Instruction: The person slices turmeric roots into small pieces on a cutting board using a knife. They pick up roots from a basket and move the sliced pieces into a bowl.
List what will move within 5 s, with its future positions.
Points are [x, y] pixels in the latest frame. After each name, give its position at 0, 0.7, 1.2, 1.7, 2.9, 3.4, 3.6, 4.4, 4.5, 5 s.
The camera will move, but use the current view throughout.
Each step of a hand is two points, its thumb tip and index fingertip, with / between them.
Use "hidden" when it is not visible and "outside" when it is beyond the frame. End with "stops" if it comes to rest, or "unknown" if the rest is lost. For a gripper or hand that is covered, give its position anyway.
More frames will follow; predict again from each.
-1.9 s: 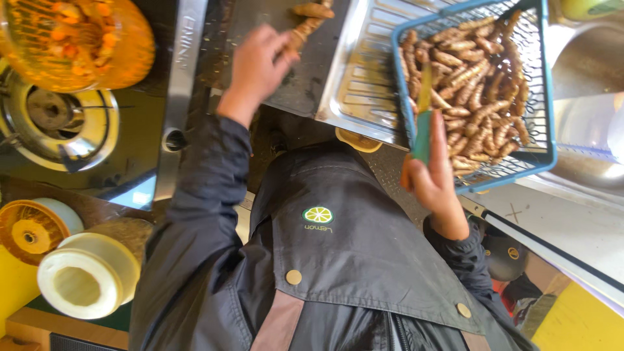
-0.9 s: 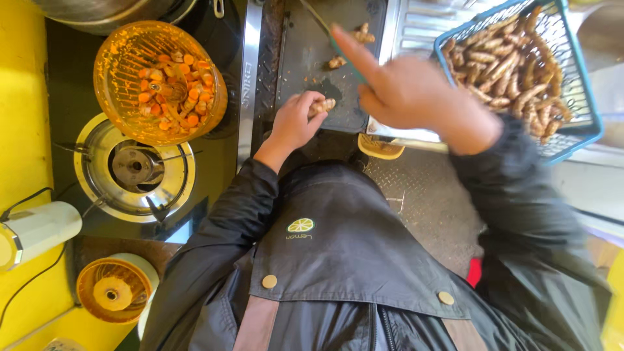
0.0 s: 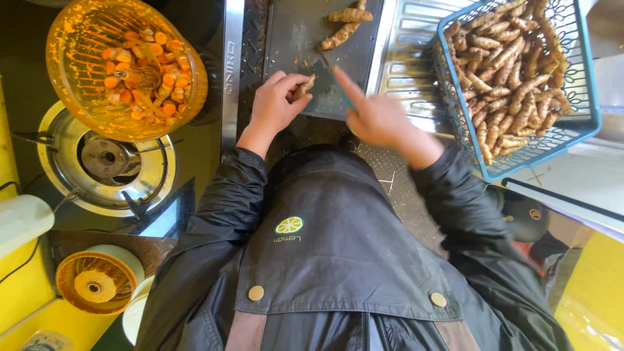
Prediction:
knife with teal handle: [337, 82] [323, 103] [318, 89] [300, 85] [316, 97] [317, 97] [314, 98] [308, 92] [306, 85] [316, 101]
left hand: [308, 98]/[306, 80] [307, 102]/[308, 81] [307, 99]/[307, 83] [295, 96]/[296, 82] [308, 98]/[306, 84] stops
right hand: [349, 112]/[338, 64] [335, 144]/[328, 104] [330, 135]/[327, 91] [315, 131]/[308, 88] [331, 145]/[323, 103] [335, 141]/[325, 101] [329, 141]/[319, 102] [324, 138]/[314, 98] [324, 130]/[315, 89] [335, 143]/[326, 102]

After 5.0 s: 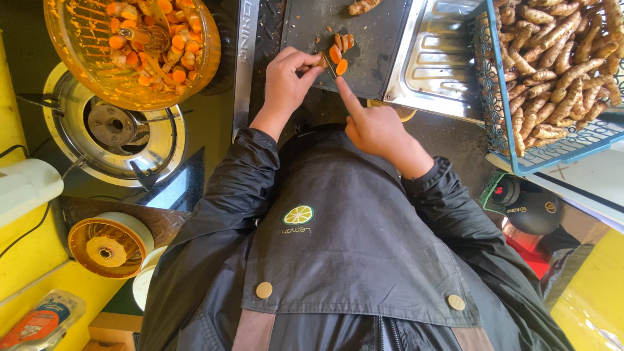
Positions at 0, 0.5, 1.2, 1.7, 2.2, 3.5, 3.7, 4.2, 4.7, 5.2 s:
knife with teal handle: [334, 74] [325, 59] [320, 64] [328, 76] [318, 62] [369, 40] [370, 41] [378, 46] stops
bunch of orange turmeric slices: [345, 47] [345, 47] [345, 47] [345, 47] [345, 47] [345, 47] [345, 47] [342, 55] [339, 49] [184, 58]
right hand: [351, 121]/[344, 76] [339, 111]/[335, 66] [337, 116]/[330, 71] [346, 124]/[337, 82] [338, 113]/[329, 69] [380, 79]/[379, 33] [380, 79]/[380, 34] [381, 88]/[389, 41] [384, 85]/[391, 37] [384, 79]/[387, 33]

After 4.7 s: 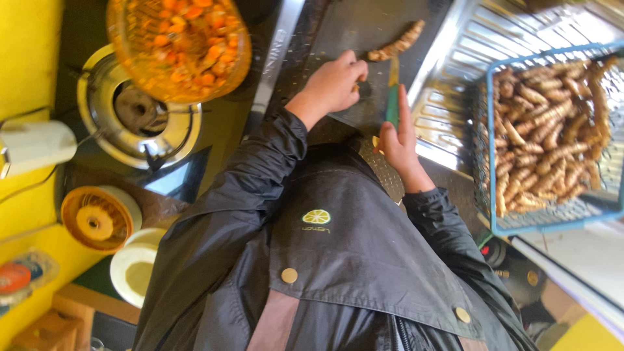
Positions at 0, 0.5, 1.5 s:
knife with teal handle: [393, 90] [392, 87] [393, 123]
long curved turmeric root: [399, 45] [399, 45] [390, 59]
bunch of orange turmeric slices: [355, 86] [213, 62] hidden
left hand: [355, 93]/[360, 78] [234, 60]/[229, 44] [370, 70]/[393, 52]
right hand: [390, 127]/[403, 86] [391, 122]/[402, 82] [386, 154]/[406, 122]

